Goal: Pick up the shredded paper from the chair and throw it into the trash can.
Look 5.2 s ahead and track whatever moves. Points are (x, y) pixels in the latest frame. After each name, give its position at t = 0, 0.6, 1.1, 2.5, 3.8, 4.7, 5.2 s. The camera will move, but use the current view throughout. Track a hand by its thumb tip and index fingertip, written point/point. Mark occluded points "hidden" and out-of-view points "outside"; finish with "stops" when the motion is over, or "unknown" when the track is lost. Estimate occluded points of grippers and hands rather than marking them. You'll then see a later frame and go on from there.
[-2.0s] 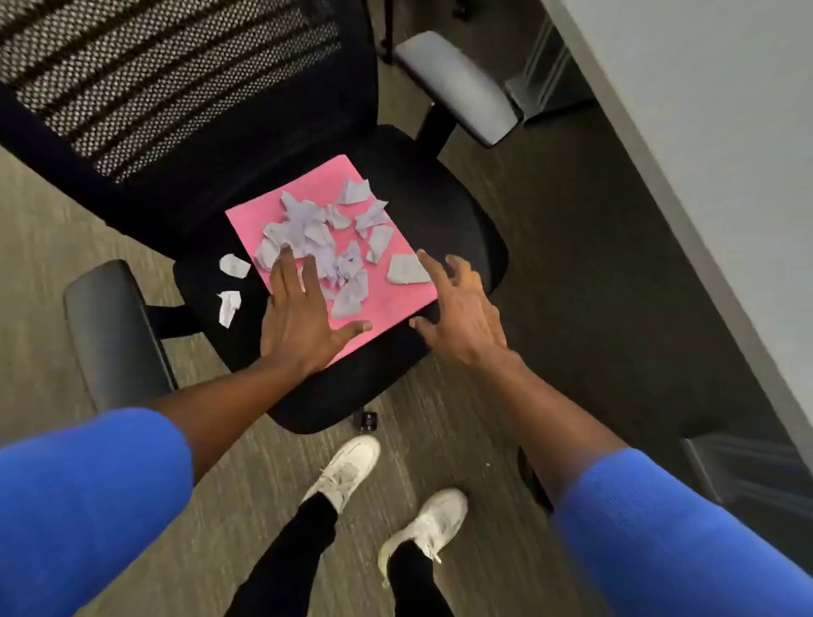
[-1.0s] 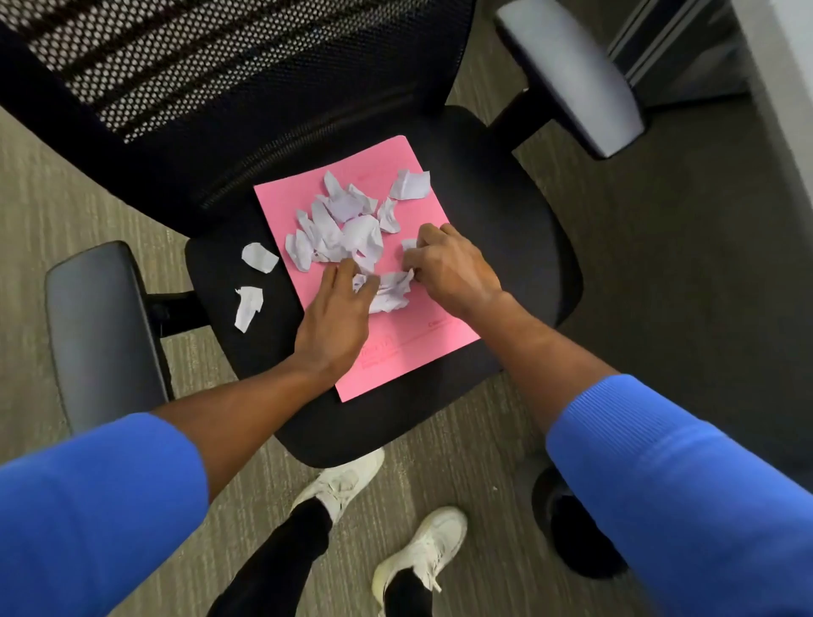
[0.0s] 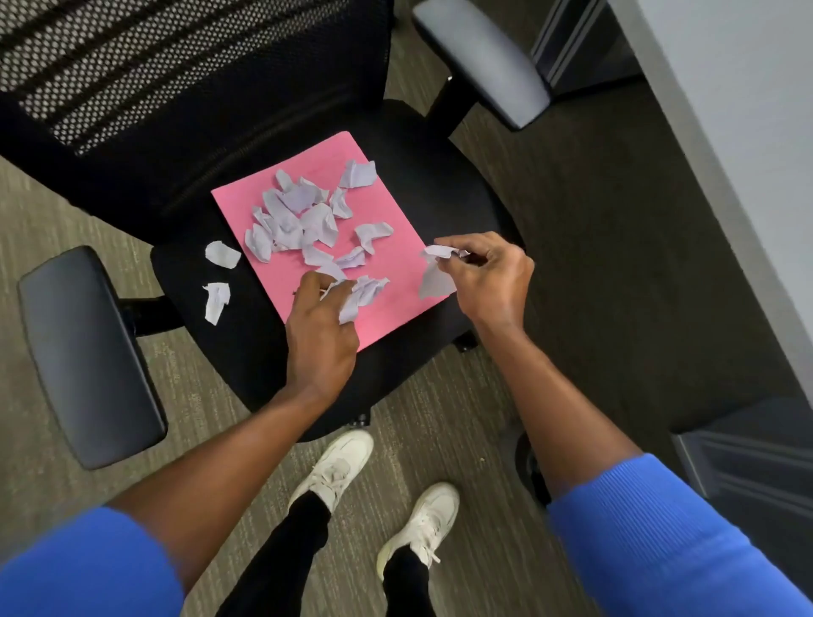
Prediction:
bunch of white paper scraps: (358, 295) (511, 375) (610, 487) hidden hidden hidden hidden
bunch of white paper scraps: (438, 270) (565, 392) (630, 483) hidden hidden hidden hidden
bunch of white paper scraps: (282, 229) (282, 229) (282, 229) (282, 229) (282, 229) (310, 244) (428, 297)
bunch of white paper scraps: (366, 242) (366, 242) (366, 242) (366, 242) hidden (366, 250) (464, 338)
left hand: (334, 323)/(348, 285) (478, 387)/(497, 359) (574, 491)/(598, 473) (529, 448)/(526, 442) (301, 230)/(263, 169) (294, 251)/(297, 244) (411, 301)/(416, 292)
right hand: (439, 256)/(441, 238) (567, 378)/(573, 364) (631, 483)/(635, 474) (570, 430)/(568, 408) (297, 256)/(318, 187) (363, 260)/(358, 250) (448, 342)/(455, 327)

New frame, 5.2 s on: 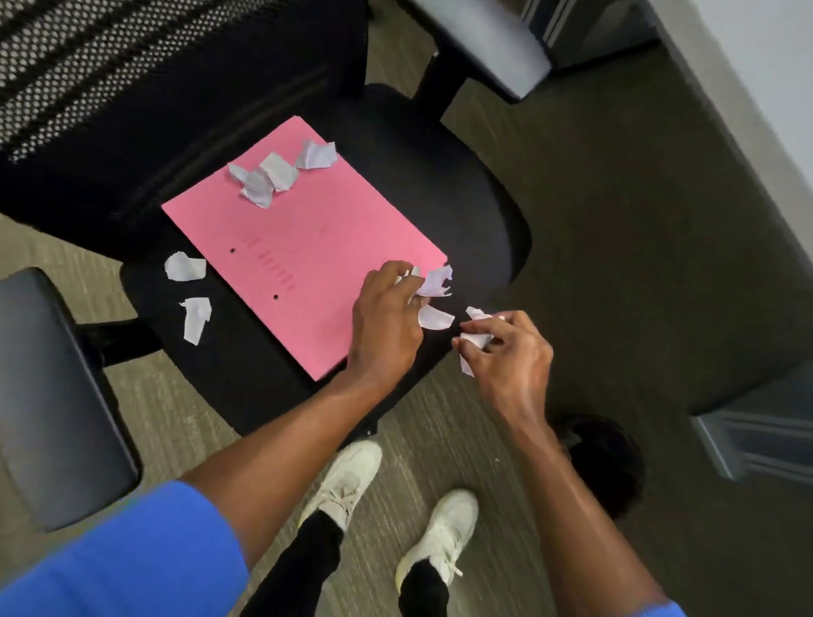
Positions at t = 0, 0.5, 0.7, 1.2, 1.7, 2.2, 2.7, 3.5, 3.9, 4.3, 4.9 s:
bunch of white paper scraps: (432, 295) (558, 414) (585, 459) (596, 460) (596, 461) hidden hidden hidden hidden hidden hidden
bunch of white paper scraps: (475, 337) (576, 450) (604, 489) (630, 511) hidden hidden hidden hidden hidden hidden hidden
bunch of white paper scraps: (191, 293) (191, 293) (191, 293) (191, 293) (191, 293) (191, 293) (191, 293) (191, 293) (191, 293) (206, 279) (221, 294)
bunch of white paper scraps: (280, 172) (280, 172) (280, 172) (280, 172) (280, 172) (280, 172) (280, 172) (280, 172) (280, 172) (272, 193) (298, 213)
left hand: (412, 301)/(418, 290) (539, 409)/(550, 403) (566, 453)/(571, 447) (590, 465)/(584, 458) (608, 459)/(592, 450) (574, 470)/(566, 477) (495, 424)/(493, 445) (223, 311)/(153, 291) (224, 305)/(177, 262) (217, 312)/(210, 291) (207, 320)/(216, 297)
right hand: (458, 343)/(464, 325) (563, 445)/(569, 433) (592, 483)/(593, 475) (615, 502)/(622, 497) (625, 487)/(622, 474) (608, 469)/(609, 460) (538, 378)/(539, 357) (268, 231)/(302, 150) (230, 213)/(255, 136) (262, 209)/(255, 187) (296, 226)/(300, 222)

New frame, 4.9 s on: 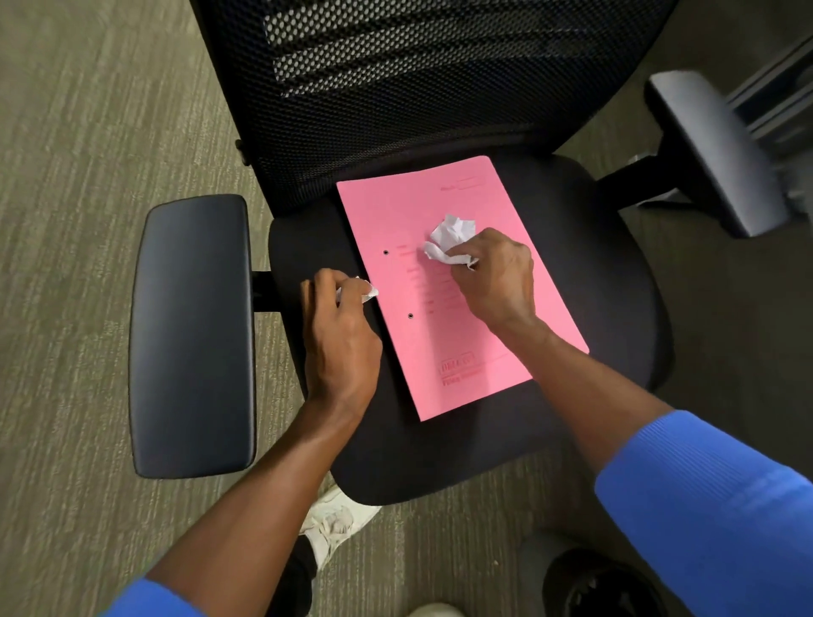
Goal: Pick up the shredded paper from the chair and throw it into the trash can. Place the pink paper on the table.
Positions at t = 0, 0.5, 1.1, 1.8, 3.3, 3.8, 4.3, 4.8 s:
bunch of white paper scraps: (363, 291) (395, 275) (438, 308) (597, 435) hidden hidden hidden hidden
bunch of white paper scraps: (450, 242) (442, 220) (459, 262) (620, 451) hidden hidden hidden hidden
left hand: (343, 311)/(361, 293) (375, 294)/(394, 275) (413, 319)/(434, 309) (566, 435)/(586, 434) outside (625, 570)/(629, 584) (490, 360)/(498, 362) (426, 330)/(390, 314)
right hand: (458, 257)/(460, 253) (453, 228)/(452, 212) (469, 278)/(465, 263) (619, 462)/(630, 453) outside (681, 585)/(698, 578) (621, 385)/(633, 374) (563, 335)/(581, 326)

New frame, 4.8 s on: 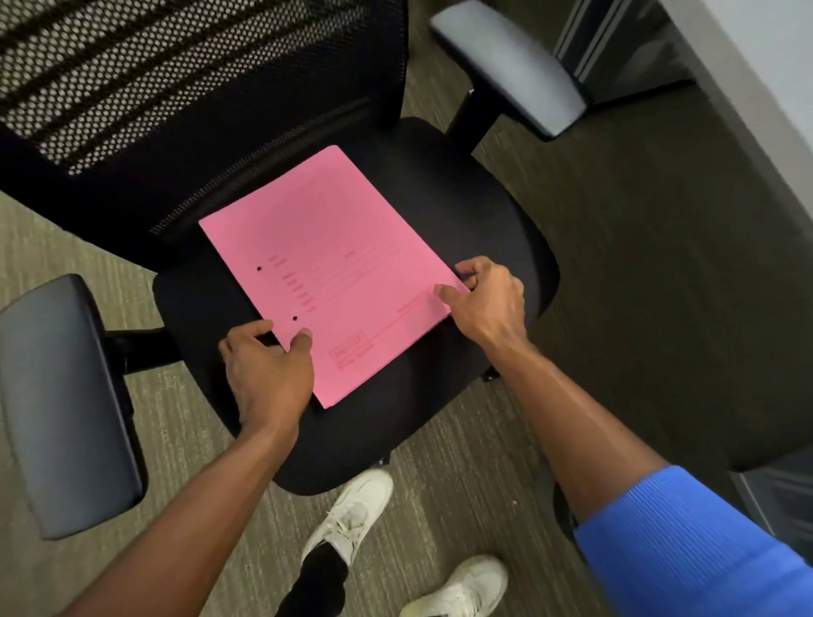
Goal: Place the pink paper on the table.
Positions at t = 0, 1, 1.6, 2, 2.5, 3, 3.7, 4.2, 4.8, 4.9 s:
pink paper folder: (333, 272) (512, 377) outside hidden hidden outside outside outside outside outside
left hand: (305, 327)/(272, 324) (385, 407)/(388, 369) outside unknown
right hand: (439, 284)/(458, 269) (580, 575)/(624, 534) outside unknown

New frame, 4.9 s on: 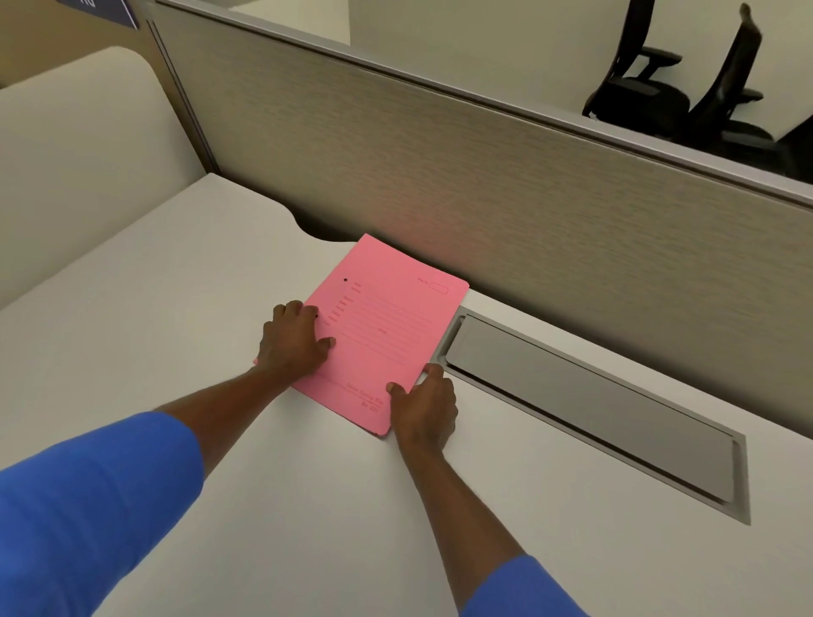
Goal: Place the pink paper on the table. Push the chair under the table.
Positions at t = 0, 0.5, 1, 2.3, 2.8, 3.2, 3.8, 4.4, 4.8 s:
left hand: (331, 341)/(312, 314) (332, 343)/(312, 314) (283, 400)/(272, 390) outside unknown
right hand: (392, 383)/(422, 371) (400, 384)/(428, 368) (408, 453)/(429, 434) outside outside unknown

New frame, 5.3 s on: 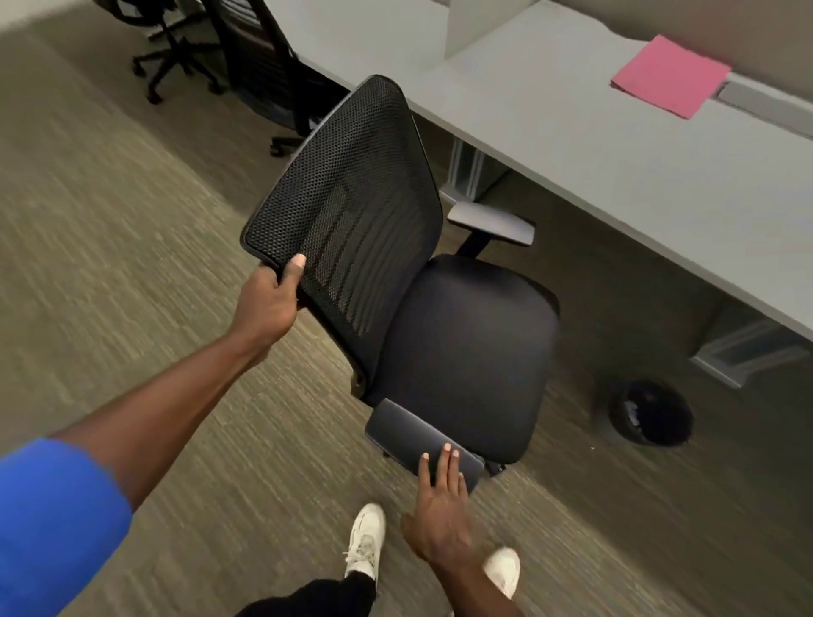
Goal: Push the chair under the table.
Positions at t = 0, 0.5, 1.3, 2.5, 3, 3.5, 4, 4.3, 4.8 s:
black mesh office chair: (406, 305) (426, 299) (457, 327) (509, 333) (557, 310) (585, 285) (597, 266) (598, 260) (599, 258)
left hand: (304, 248)/(305, 278) (350, 250)/(340, 283) (416, 386)/(415, 377) (446, 226)/(437, 217) (529, 204)/(511, 206) (582, 172)/(562, 175) (602, 144)/(579, 150) (607, 131)/(580, 142) (608, 128)/(583, 137)
right hand: (411, 501)/(431, 447) (443, 505)/(458, 443) (444, 430)/(493, 377) (576, 384)/(603, 366) (694, 336)/(712, 312) (778, 266)/(776, 256) (782, 226)/(783, 222) (775, 217)/(778, 214) (771, 214)/(777, 209)

